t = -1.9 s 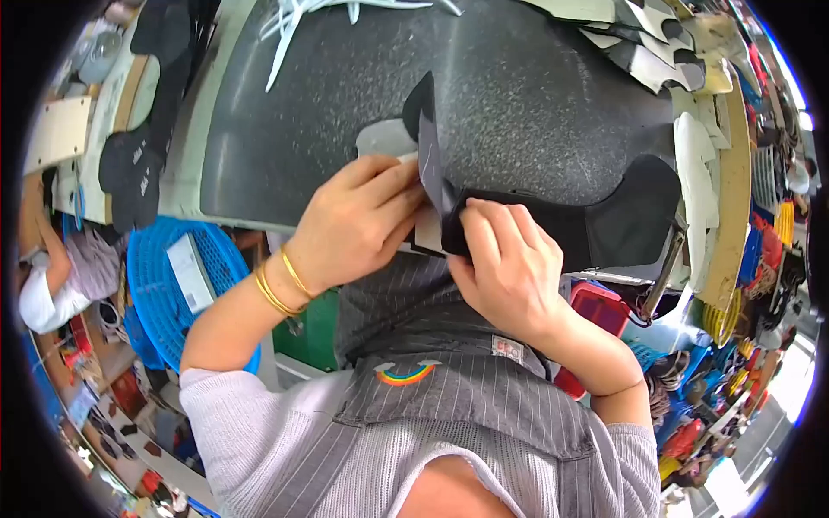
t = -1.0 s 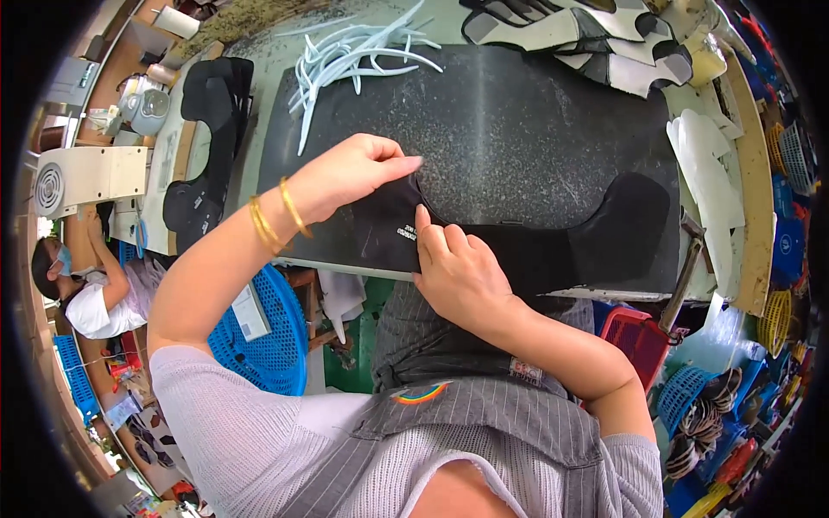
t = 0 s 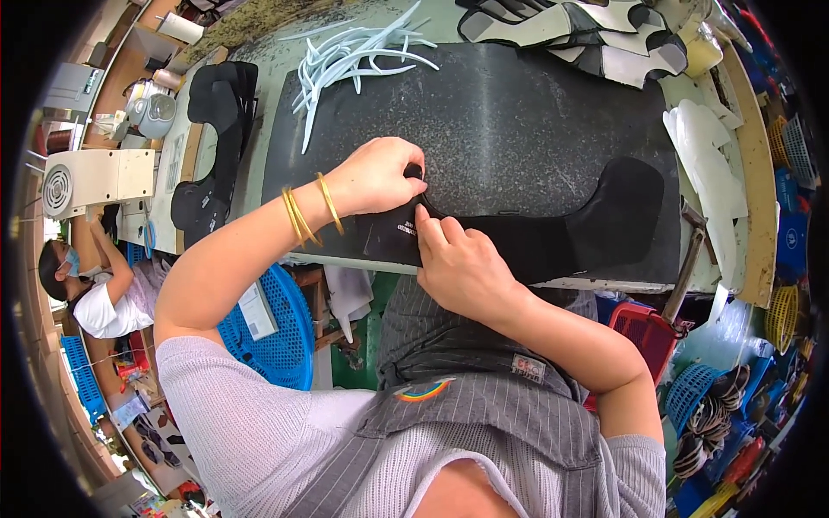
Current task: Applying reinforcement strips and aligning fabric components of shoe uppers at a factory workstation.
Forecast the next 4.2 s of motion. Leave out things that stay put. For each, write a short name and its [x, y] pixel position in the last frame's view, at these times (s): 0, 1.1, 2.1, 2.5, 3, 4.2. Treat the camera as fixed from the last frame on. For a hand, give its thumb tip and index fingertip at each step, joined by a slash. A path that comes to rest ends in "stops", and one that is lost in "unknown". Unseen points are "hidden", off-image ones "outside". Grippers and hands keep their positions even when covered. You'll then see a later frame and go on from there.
black shoe upper with size print: [505, 246] [496, 242] [508, 253] [517, 254] [480, 188] [464, 249]
left hand: [421, 194]/[414, 176] [405, 159]/[401, 121] [468, 283]/[490, 251] [471, 284]/[499, 262] [422, 243]/[437, 219] [434, 251]/[405, 285]
right hand: [436, 260]/[427, 212] [433, 264]/[394, 219] [535, 297]/[516, 272] [582, 291]/[574, 244] [495, 230]/[482, 192] [483, 220]/[489, 258]

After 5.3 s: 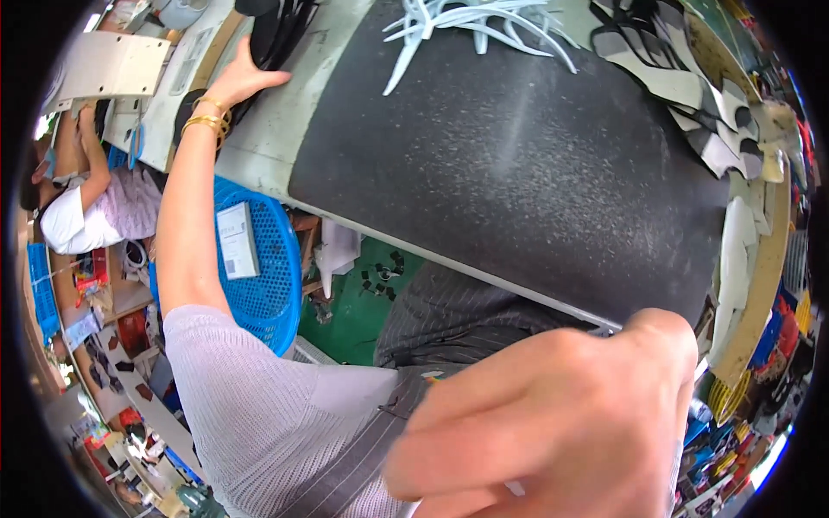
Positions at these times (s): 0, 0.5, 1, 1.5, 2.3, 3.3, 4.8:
black shoe upper with size print: [259, 45] [258, 63] stops
black shoe upper with cream lining: [674, 80] [688, 106] [666, 94] [588, 264] [606, 254] [606, 254] [587, 283]
white heel reinforcement piece: hidden hidden hidden [760, 283] [728, 249] [758, 354] [611, 286]
left hand: [285, 72]/[253, 33] [533, 45]/[527, 3] [668, 107]/[670, 64] [602, 272]/[624, 231] [708, 235]/[712, 224] [742, 220]/[751, 211] [552, 295]/[619, 266]
right hand: outside [715, 143]/[723, 116] [692, 115]/[696, 76] [627, 318]/[669, 269] [721, 194]/[724, 182] [744, 394]/[749, 388] [616, 280]/[623, 261]

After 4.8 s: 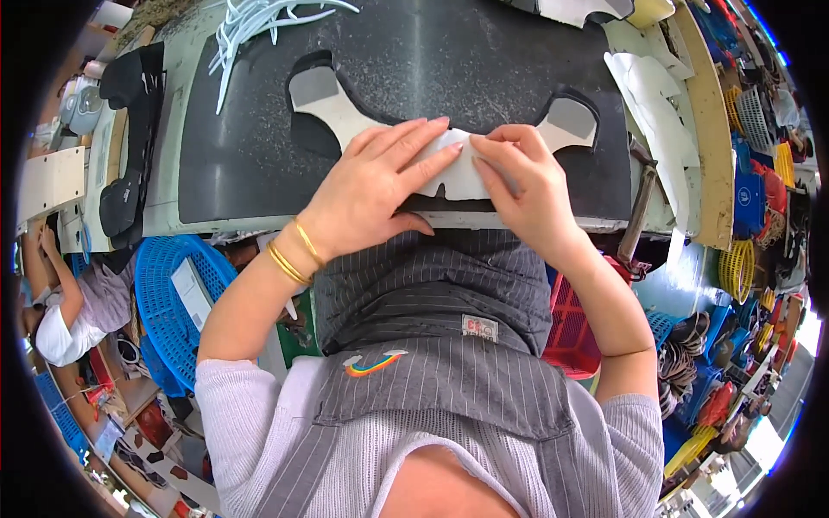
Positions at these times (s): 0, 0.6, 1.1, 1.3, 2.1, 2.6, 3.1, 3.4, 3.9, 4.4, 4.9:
black shoe upper with cream lining: [443, 181] [443, 174] [445, 171] [440, 174] [435, 198] [439, 194] [446, 174] [433, 178] [438, 196] [438, 196] [458, 190]
white heel reinforcement piece: [447, 166] [441, 150] [448, 141] [444, 145] [433, 192] [437, 189] [450, 170] [435, 178] [441, 195] [441, 195] [412, 208]
light blue foam strip: hidden hidden hidden hidden hidden hidden [314, 6] [360, 10] [561, 119] [734, 79] [458, 238]
light blue foam strip: hidden hidden hidden hidden hidden hidden hidden [287, 18] [488, 114] [418, 29] outside
left hand: [419, 212]/[462, 146] [426, 180]/[436, 130] [405, 161]/[427, 127] [399, 162]/[426, 129] [394, 217]/[421, 194] [417, 217]/[422, 199] [439, 220]/[441, 202] [440, 225]/[444, 195] [447, 174]/[433, 90] outside [391, 231]/[388, 205]
right hand: [480, 166]/[474, 143] [460, 190]/[466, 139] [474, 161]/[473, 146] [468, 171]/[465, 131] [476, 223]/[458, 186] [481, 216]/[455, 170] [338, 5]/[351, 5] [367, 1]/[374, 14] [560, 139]/[521, 112] [788, 196]/[786, 198] [419, 195]/[423, 183]

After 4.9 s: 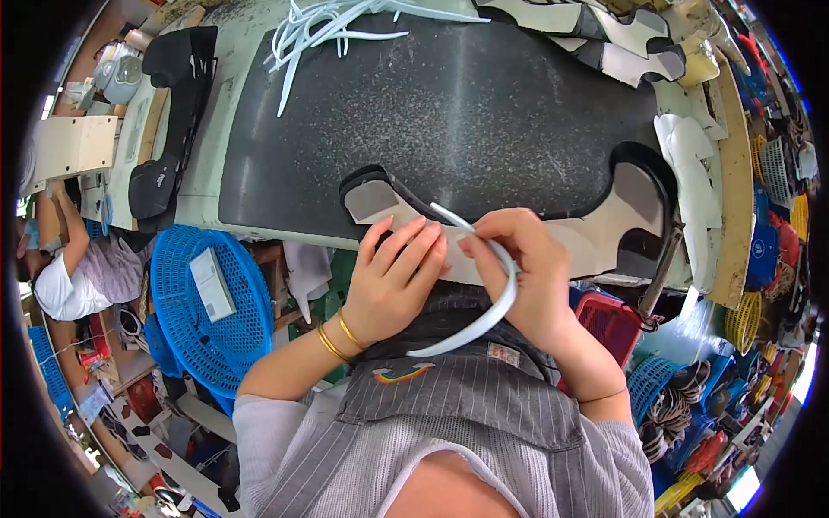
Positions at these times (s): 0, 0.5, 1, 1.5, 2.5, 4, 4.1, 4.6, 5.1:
black shoe upper with cream lining: [518, 246] [508, 238] [497, 243] [500, 243] [511, 242] [517, 238] [513, 236] [497, 214] [491, 247]
white heel reinforcement piece: [473, 256] [525, 240] [489, 252] [505, 252] [500, 245] [533, 243] [539, 239] [504, 242] hidden
light blue foam strip: [508, 287] [481, 277] [511, 234] [503, 223] [511, 225] [511, 214] [509, 207] [442, 179] hidden
left hand: [439, 267]/[441, 243] [440, 270]/[435, 239] [461, 309]/[453, 238] [494, 307]/[483, 253] [562, 309]/[543, 231] [513, 285]/[532, 257] [510, 262]/[531, 234] [466, 254]/[484, 245] [494, 241]/[528, 209]
right hand: [476, 241]/[482, 231] [449, 237]/[459, 231] [516, 246]/[520, 231] [525, 228]/[532, 215] [577, 221]/[579, 208] [640, 186]/[648, 203] [605, 280]/[600, 276] [503, 199]/[513, 177] [510, 236]/[514, 228]

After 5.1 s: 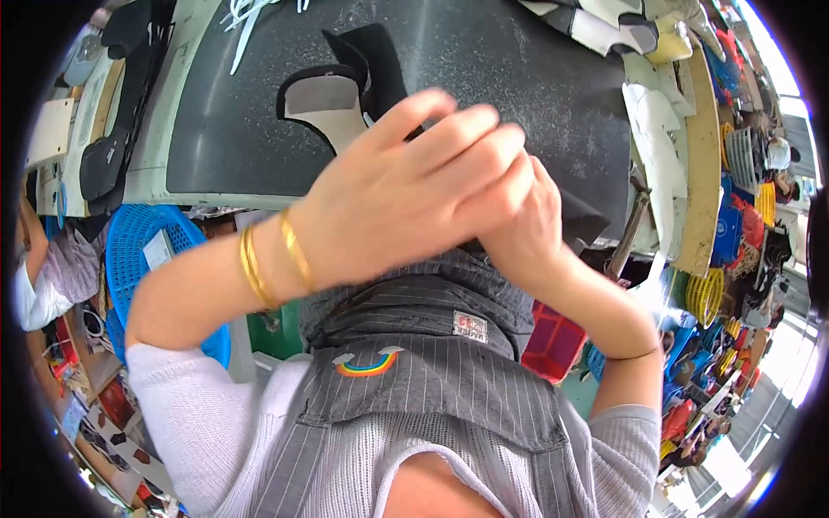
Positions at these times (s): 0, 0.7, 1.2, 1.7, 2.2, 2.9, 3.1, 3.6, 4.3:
black shoe upper with cream lining: [460, 194] [458, 202] [455, 211] [474, 201] [456, 192] [455, 195] [447, 187] [444, 188] [453, 200]
left hand: [461, 190]/[498, 155] [425, 196]/[434, 181] [413, 219]/[426, 183] [439, 239]/[454, 193] [489, 243]/[506, 191] [514, 235]/[523, 208] [531, 179]/[516, 185] [535, 176]/[528, 175] [517, 240]/[537, 208]
right hand: [475, 191]/[479, 182] [490, 218]/[484, 185] [497, 229]/[483, 189] [597, 203]/[588, 159] [505, 262]/[510, 238] [534, 236]/[534, 205] [526, 240]/[531, 200] [519, 236]/[533, 191] [579, 151]/[569, 168]

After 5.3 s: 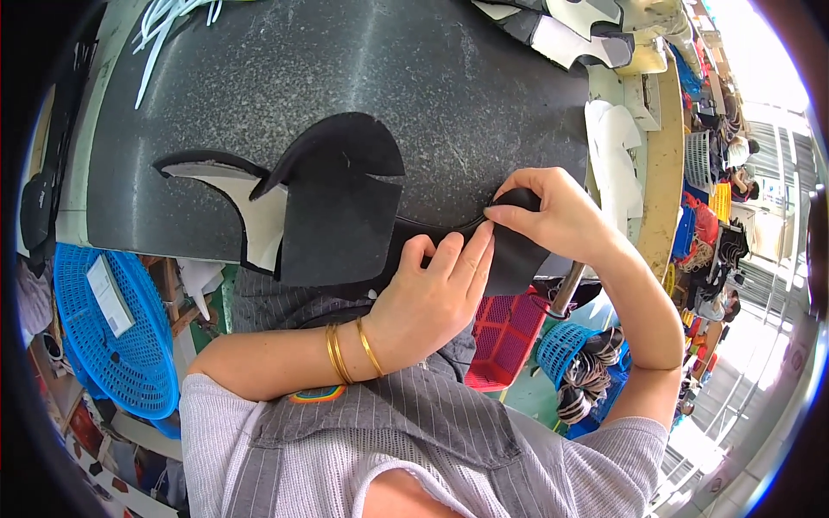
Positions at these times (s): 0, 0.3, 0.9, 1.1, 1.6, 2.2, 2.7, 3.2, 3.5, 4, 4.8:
black shoe upper with cream lining: [402, 253] [398, 249] [375, 249] [359, 252] [384, 249] [395, 232] [396, 241] stops
left hand: [460, 282]/[482, 241] [458, 282]/[483, 241] [461, 272]/[488, 224] [465, 265]/[495, 217] [350, 295]/[374, 273] [272, 248]/[280, 214] [261, 194]/[254, 172] [255, 179]/[248, 160] [253, 159]/[242, 162] [266, 158]/[241, 163] [260, 177]/[263, 173]
right hand: [494, 215]/[499, 207] [487, 204]/[503, 197] [499, 196]/[510, 187] [503, 182]/[528, 171] [444, 310]/[446, 237] [325, 266]/[338, 215] [337, 266]/[335, 261] [317, 256]/[295, 207] [293, 271]/[279, 187] [281, 258]/[276, 183] [279, 262]/[274, 184]

